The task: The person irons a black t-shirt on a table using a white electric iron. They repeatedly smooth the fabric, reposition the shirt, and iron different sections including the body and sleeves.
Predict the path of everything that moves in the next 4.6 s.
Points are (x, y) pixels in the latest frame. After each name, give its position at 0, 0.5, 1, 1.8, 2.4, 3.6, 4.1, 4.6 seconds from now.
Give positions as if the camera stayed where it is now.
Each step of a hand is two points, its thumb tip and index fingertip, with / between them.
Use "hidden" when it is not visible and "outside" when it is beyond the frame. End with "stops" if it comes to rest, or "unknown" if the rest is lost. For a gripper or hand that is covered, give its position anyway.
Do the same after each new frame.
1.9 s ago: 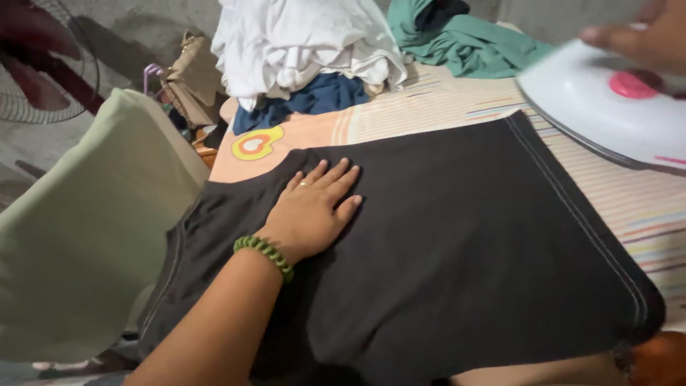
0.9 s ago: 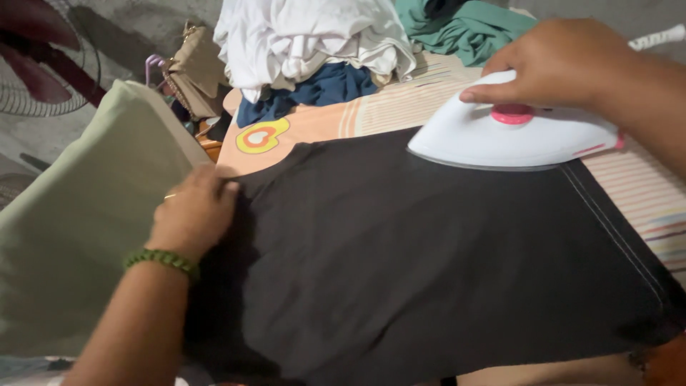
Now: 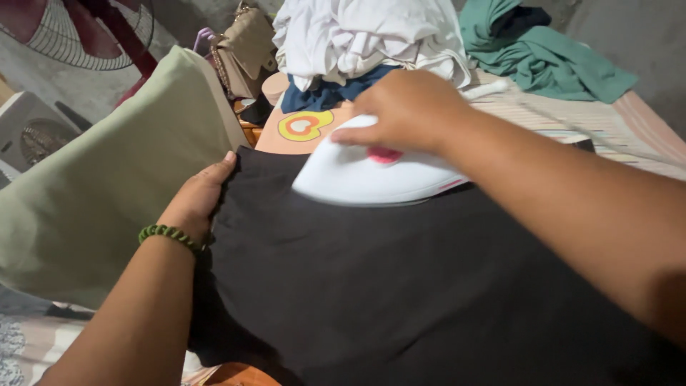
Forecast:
white electric iron: (377, 169) (405, 176) (584, 159) (636, 165) (528, 151) (634, 197) (496, 173) (591, 157)
black t-shirt: (418, 273) (437, 277) (460, 263) stops
left hand: (232, 156)/(250, 169) (251, 159)/(234, 148) (408, 182)/(403, 150) (409, 181)/(403, 149) (387, 180)/(387, 151) (364, 166)/(370, 152) (349, 149)/(357, 134) (349, 146)/(357, 132)
right hand: (336, 144)/(358, 125) (358, 140)/(390, 131) (544, 109)/(583, 103) (596, 107)/(640, 108) (493, 116)/(518, 100) (596, 168)/(607, 152) (457, 139)/(488, 127) (547, 113)/(578, 104)

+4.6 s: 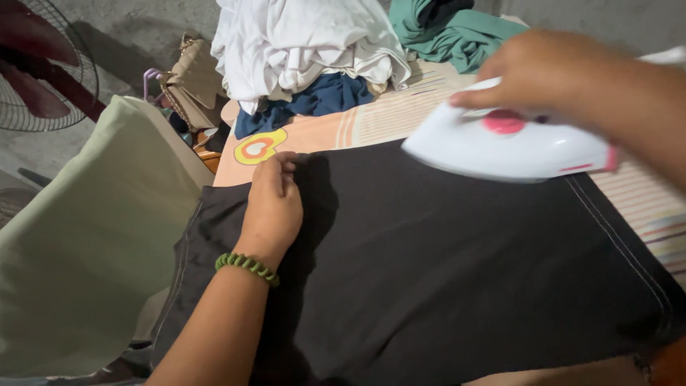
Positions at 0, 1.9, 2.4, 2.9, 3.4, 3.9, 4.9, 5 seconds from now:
white electric iron: (506, 139) hidden (606, 99) (569, 50) (376, 174) (272, 190) (391, 187) (391, 189)
black t-shirt: (413, 266) (408, 224) (413, 244) (406, 249) (385, 261) (377, 275) (401, 265) (401, 265)
left hand: (286, 174)/(292, 159) (202, 134)/(186, 126) (221, 183)/(195, 173) (209, 190)/(203, 185) (192, 193)/(188, 192) (189, 196)/(185, 198) (223, 190)/(223, 186) (261, 193)/(262, 187)
right hand: (456, 108)/(485, 93) (538, 45)/(547, 29) (553, 66)/(554, 34) (504, 43)/(526, 28) (326, 150)/(357, 131) (214, 166)/(266, 149) (339, 160)/(378, 152) (341, 163)/(379, 153)

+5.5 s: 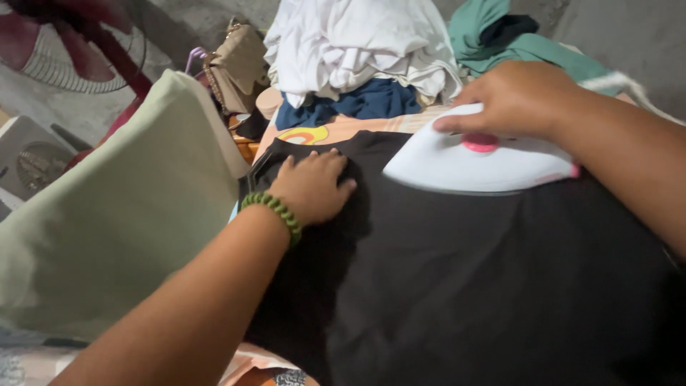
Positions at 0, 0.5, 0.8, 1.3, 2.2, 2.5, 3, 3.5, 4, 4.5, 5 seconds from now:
white electric iron: (480, 157) (504, 152) (576, 153) (653, 214) (559, 181) (443, 197) (371, 191) (358, 192) (345, 192) (343, 182) (347, 183)
black t-shirt: (439, 268) (445, 264) (451, 259) (451, 259) (449, 258) (437, 267) (426, 267) (415, 269) (421, 267) stops
left hand: (349, 180)/(339, 162) (353, 131)/(345, 136) (399, 163)/(399, 152) (411, 167)/(409, 138) (287, 180)/(282, 159) (243, 200)/(227, 206) (226, 260)/(199, 279) (216, 249)/(195, 240) (219, 203)/(218, 195) (244, 167)/(241, 164) (245, 165)/(235, 158)
right hand: (441, 132)/(461, 113) (464, 109)/(500, 109) (527, 116)/(561, 107) (598, 172)/(629, 159) (526, 153)/(541, 137) (396, 174)/(420, 156) (320, 164)/(360, 157) (318, 163)/(345, 149) (297, 155)/(343, 148) (297, 143)/(346, 138) (297, 143)/(340, 134)

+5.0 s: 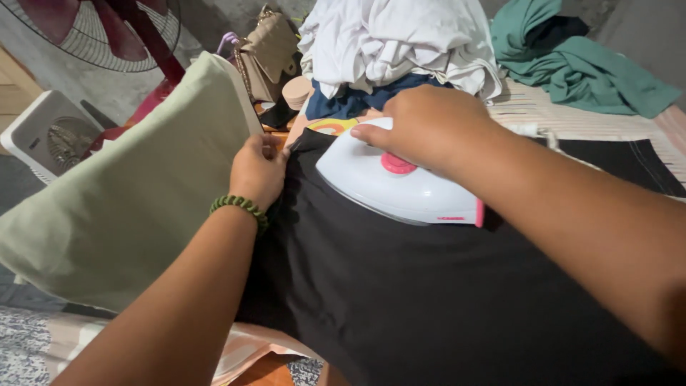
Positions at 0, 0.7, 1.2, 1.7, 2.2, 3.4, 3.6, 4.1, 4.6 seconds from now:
white electric iron: (397, 180) (409, 156) (418, 154) (493, 168) (543, 162) (662, 182) outside (645, 167) (582, 160)
black t-shirt: (456, 268) (456, 268) (459, 270) (460, 271) (467, 266) (485, 265) stops
left hand: (285, 152)/(274, 144) (288, 152)/(275, 141) (290, 154)/(298, 150) (292, 153)/(303, 152) (295, 148)/(309, 145) (461, 179)/(459, 147) (461, 179)/(459, 146) (458, 179)/(453, 145) (420, 176)/(422, 144)
right hand: (353, 134)/(392, 129) (376, 121)/(411, 122) (385, 113)/(423, 107) (463, 134)/(486, 124) (514, 118)/(546, 105) (640, 136)/(668, 133) (664, 115)/outside (626, 120)/(660, 116) (551, 124)/(574, 111)

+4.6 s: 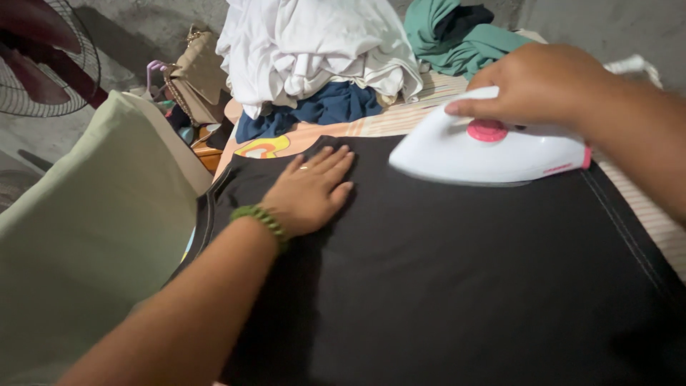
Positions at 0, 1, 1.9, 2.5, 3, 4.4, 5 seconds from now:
white electric iron: (488, 146) (272, 186) (296, 203) (367, 172) (513, 145) (569, 124) (591, 151)
black t-shirt: (418, 263) (387, 278) (399, 270) (403, 267) (412, 263) (419, 261) (419, 261)
left hand: (345, 186)/(344, 153) (196, 185)/(195, 198) (203, 188)/(198, 197) (204, 184)/(197, 193) (208, 181)/(202, 191) (422, 188)/(404, 151) unknown
right hand: (450, 117)/(475, 99) (216, 154)/(267, 141) (239, 169)/(286, 153) (324, 142)/(363, 133) (472, 100)/(511, 96) (550, 70)/(603, 82) (559, 88)/(617, 102)

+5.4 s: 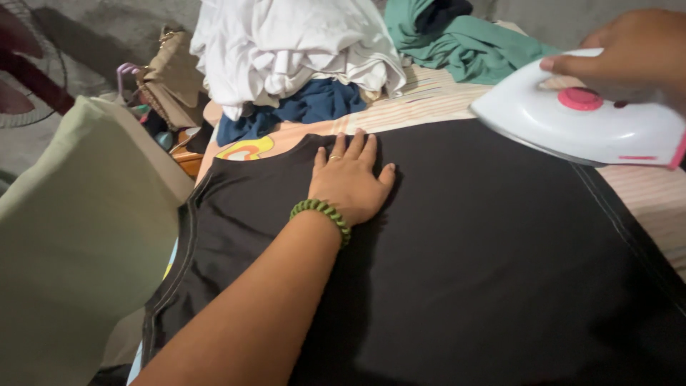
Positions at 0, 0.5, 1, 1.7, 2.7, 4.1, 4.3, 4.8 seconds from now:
white electric iron: (579, 116) (548, 156) (603, 141) (632, 141) hidden (652, 133) (652, 133) (643, 145)
black t-shirt: (413, 257) (413, 257) (413, 257) (417, 251) (388, 191) (395, 205) (393, 219) (406, 223)
left hand: (390, 168)/(370, 134) (390, 167)/(370, 135) (352, 175)/(337, 140) (239, 180)/(210, 171) (159, 71)/(167, 79) (203, 239)/(185, 213) (199, 258)/(188, 228) (369, 242)/(358, 206)
right hand: (549, 72)/(591, 77) (524, 121)/(553, 108) (577, 75)/(625, 102) (587, 74)/(604, 45) (530, 90)/(536, 71) (583, 195)/(591, 175) (590, 210)/(602, 189) (635, 70)/(669, 57)

